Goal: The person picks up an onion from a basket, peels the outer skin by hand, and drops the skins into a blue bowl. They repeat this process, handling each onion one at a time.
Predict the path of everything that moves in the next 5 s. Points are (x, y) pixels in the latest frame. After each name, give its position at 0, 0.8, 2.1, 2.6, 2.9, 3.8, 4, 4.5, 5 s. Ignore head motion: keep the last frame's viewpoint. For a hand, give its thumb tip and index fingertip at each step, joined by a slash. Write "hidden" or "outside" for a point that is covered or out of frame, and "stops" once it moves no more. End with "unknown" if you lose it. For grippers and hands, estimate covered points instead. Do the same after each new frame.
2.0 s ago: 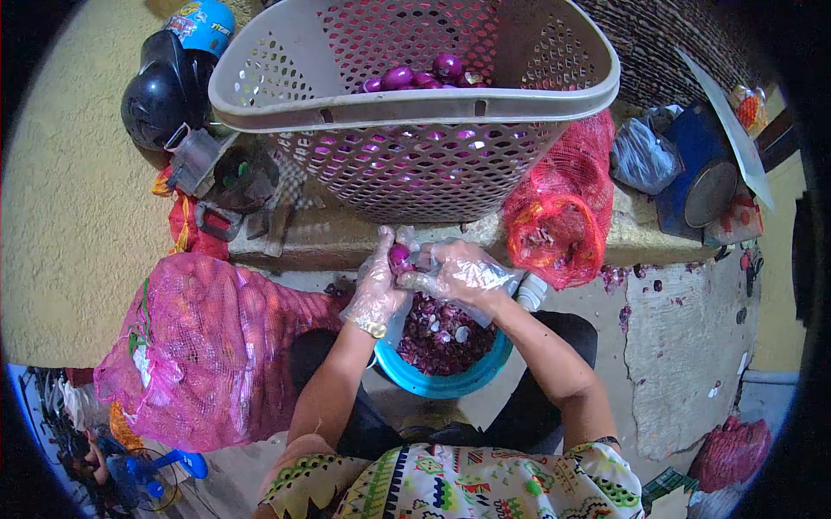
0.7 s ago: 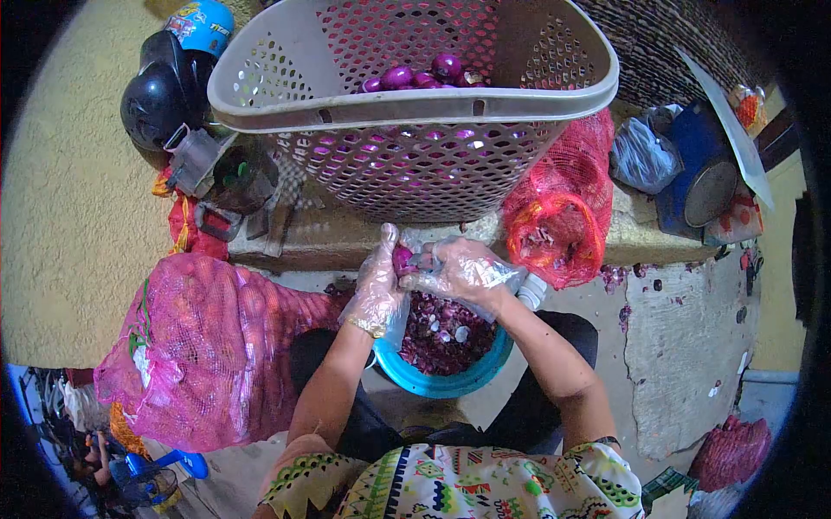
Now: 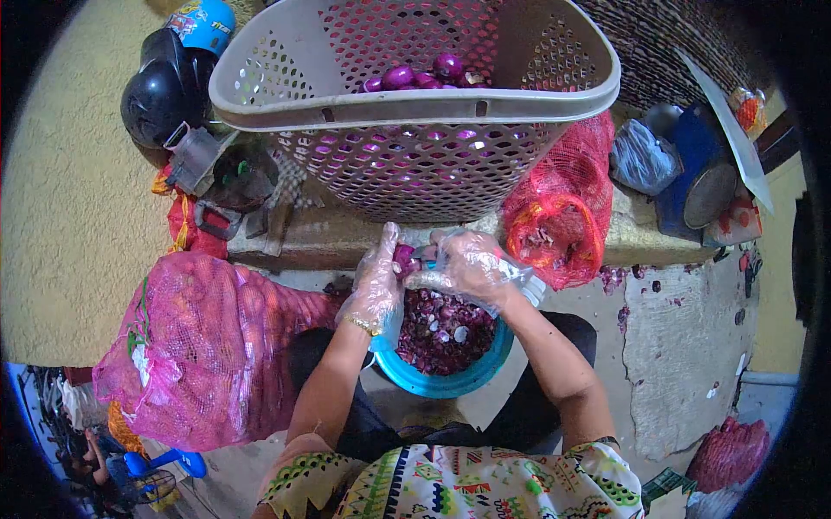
small knife with pink handle: (431, 254) (434, 257) (433, 274) (434, 265) (434, 270) (435, 261) (433, 264) (430, 279) (432, 263)
left hand: (387, 223)/(407, 238) (406, 234)/(411, 243) (406, 234)/(411, 253) (407, 231)/(409, 254) (406, 230)/(410, 253) (404, 230)/(414, 257) (406, 231)/(414, 258) (395, 226)/(406, 253) (400, 228)/(408, 255)
right hand: (411, 284)/(436, 258) (415, 291)/(436, 260) (413, 299)/(446, 275) (415, 295)/(437, 263) (412, 293)/(443, 272) (416, 292)/(438, 261) (414, 296)/(437, 269) (412, 302)/(437, 278) (414, 296)/(434, 262)

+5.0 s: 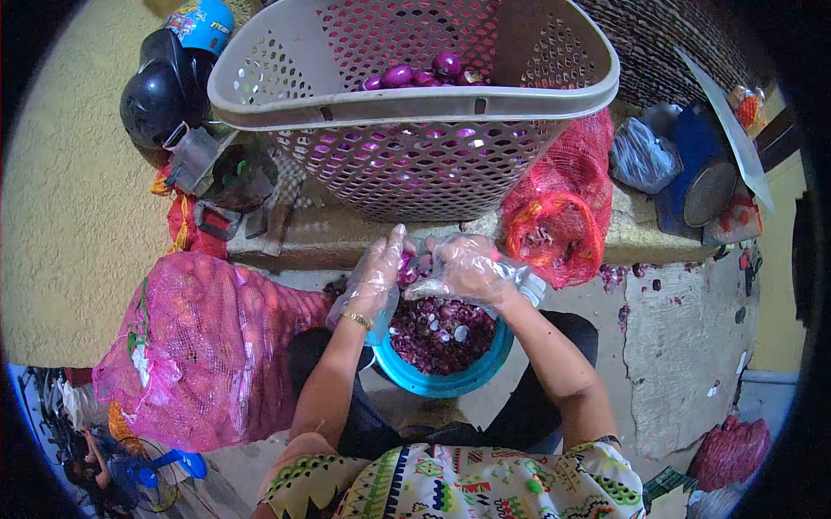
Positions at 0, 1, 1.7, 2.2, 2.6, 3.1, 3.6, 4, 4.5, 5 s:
purple onion: (406, 267) (406, 263) (407, 263) (404, 263) (408, 268) (408, 263) (409, 266) (407, 264) (393, 258) (390, 257)
small knife with pink handle: (431, 262) (432, 255) (432, 266) (432, 259) (433, 262) (431, 270) (434, 254) (431, 261) (421, 262) (415, 247)
left hand: (399, 227)/(407, 254) (400, 230)/(412, 246) (401, 232)/(410, 253) (395, 229)/(409, 247) (407, 237)/(416, 253) (401, 233)/(414, 250) (403, 230)/(416, 245) (404, 232)/(417, 247) (384, 228)/(397, 239) (379, 228)/(393, 235)
right hand: (414, 295)/(434, 262) (413, 288)/(438, 258) (412, 288)/(442, 269) (412, 292)/(436, 264) (414, 293)/(438, 262) (411, 290)/(439, 272) (414, 289)/(436, 255) (410, 292)/(431, 262) (400, 291)/(422, 265) (393, 279)/(415, 248)

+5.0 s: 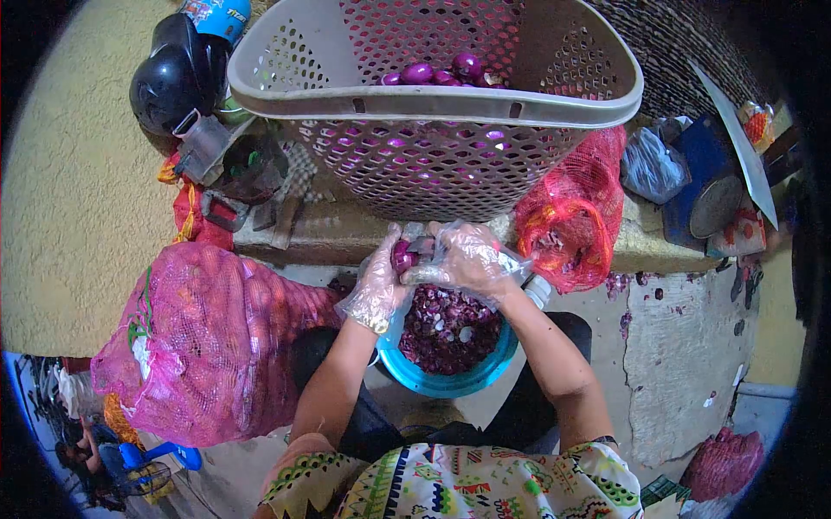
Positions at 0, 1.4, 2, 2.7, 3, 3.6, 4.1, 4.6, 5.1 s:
right hand: (409, 278)/(431, 247) (402, 278)/(430, 253) (410, 290)/(437, 272) (411, 274)/(435, 250) (412, 276)/(438, 265) (417, 276)/(447, 243) (415, 278)/(446, 262) (419, 275)/(446, 250) (417, 269)/(449, 260)

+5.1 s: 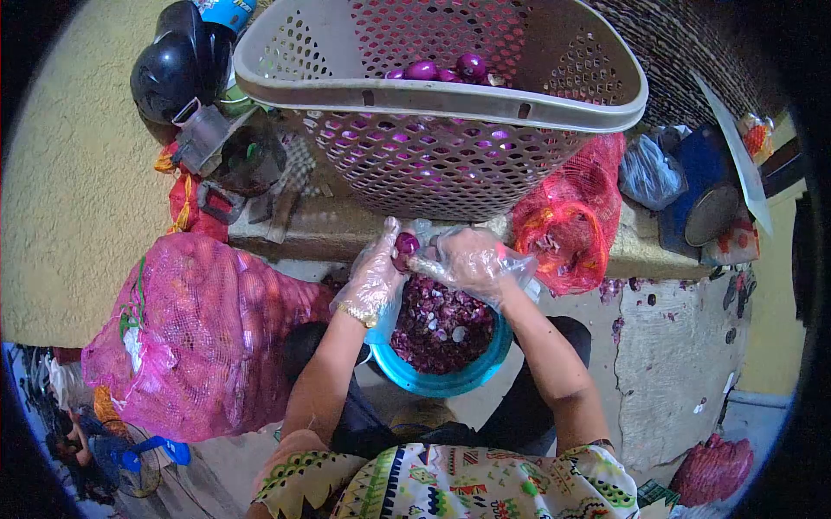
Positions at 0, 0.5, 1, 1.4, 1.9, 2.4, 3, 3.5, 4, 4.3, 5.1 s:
purple onion: (406, 248) (403, 248) (406, 250) (405, 248) (413, 251) (413, 254) (419, 246) (422, 245) (425, 241) (418, 242) (424, 248)
small knife with pink handle: (436, 254) (435, 249) (436, 245) (437, 259) (441, 241) (440, 247) (443, 246) (445, 259) (449, 244) (443, 270) (450, 245)
left hand: (390, 217)/(413, 223) (386, 217)/(413, 227) (391, 221)/(408, 230) (389, 218)/(411, 225) (400, 220)/(423, 225) (411, 230)/(423, 235) (415, 226)/(419, 233) (419, 222)/(425, 229) (422, 219)/(431, 224) (411, 212)/(424, 219) (421, 222)/(429, 231)
right hand: (414, 266)/(446, 258) (413, 276)/(445, 255) (412, 270)/(442, 247) (415, 274)/(445, 264) (420, 269)/(450, 244) (418, 274)/(447, 245) (420, 268)/(448, 255) (424, 277)/(461, 262) (423, 259)/(454, 243) (424, 289)/(458, 272) (425, 270)/(450, 253)

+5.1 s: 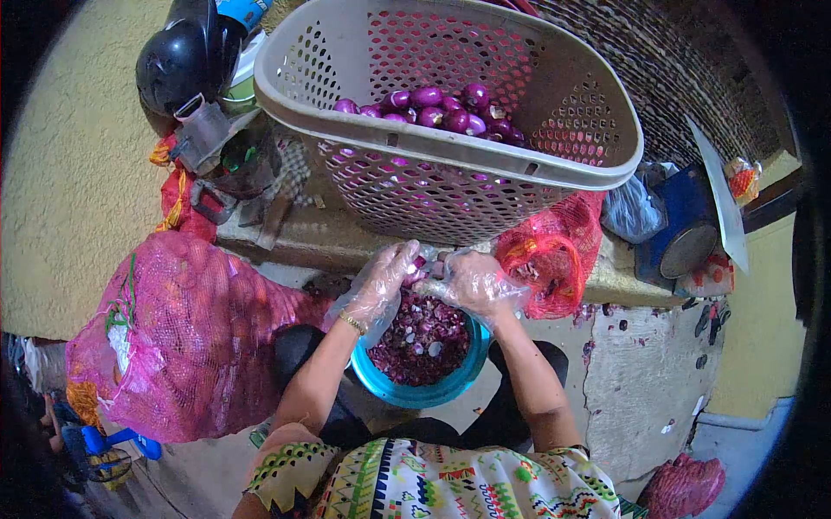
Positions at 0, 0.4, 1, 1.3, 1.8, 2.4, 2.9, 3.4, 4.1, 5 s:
small knife with pink handle: (440, 270) (438, 277) (441, 268) (439, 273) (434, 289) (442, 268) (436, 289) (446, 266) (440, 275) (438, 279)
left hand: (415, 246)/(420, 253) (411, 244)/(416, 258) (416, 245)/(422, 258) (416, 246)/(419, 262) (405, 234)/(413, 250) (416, 243)/(416, 263) (408, 242)/(409, 255) (413, 240)/(417, 257) (400, 233)/(415, 251) (408, 237)/(422, 258)
right hand: (416, 293)/(438, 276) (414, 290)/(444, 285) (421, 286)/(444, 272) (421, 281)/(445, 280) (414, 306)/(446, 293) (420, 294)/(442, 273) (416, 303)/(445, 292) (422, 293)/(448, 267) (417, 301)/(440, 284) (418, 291)/(441, 285)

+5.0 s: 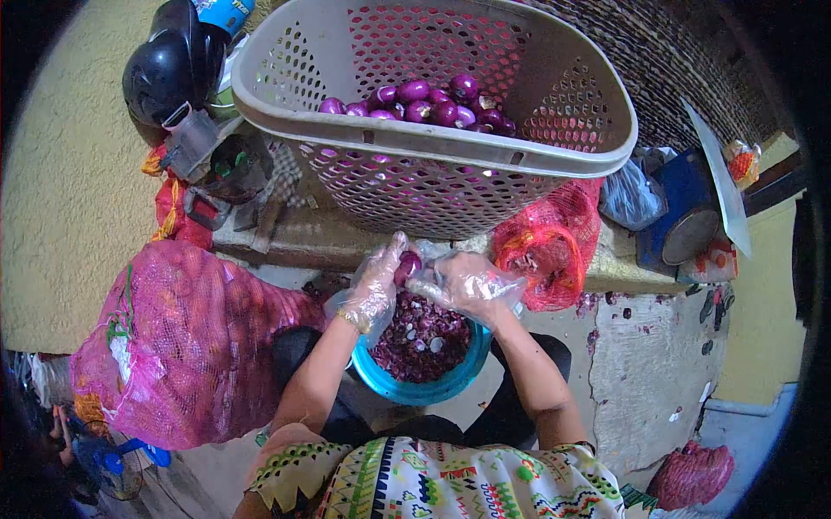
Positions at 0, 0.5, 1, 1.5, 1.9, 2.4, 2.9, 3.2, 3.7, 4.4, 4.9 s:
left hand: (400, 234)/(415, 254) (401, 234)/(414, 256) (398, 233)/(414, 251) (392, 230)/(405, 242) (400, 233)/(414, 249) (391, 230)/(408, 246) (400, 238)/(412, 252) (392, 236)/(409, 242) (389, 236)/(406, 244) (388, 234)/(408, 241) (377, 230)/(398, 242)
right hand: (412, 288)/(436, 281) (411, 290)/(440, 256) (409, 288)/(426, 277) (408, 298)/(433, 271) (408, 291)/(427, 260) (406, 302)/(432, 287) (404, 291)/(422, 253) (403, 285)/(424, 269) (408, 299)/(434, 288) (404, 278)/(425, 264) (402, 293)/(427, 282)

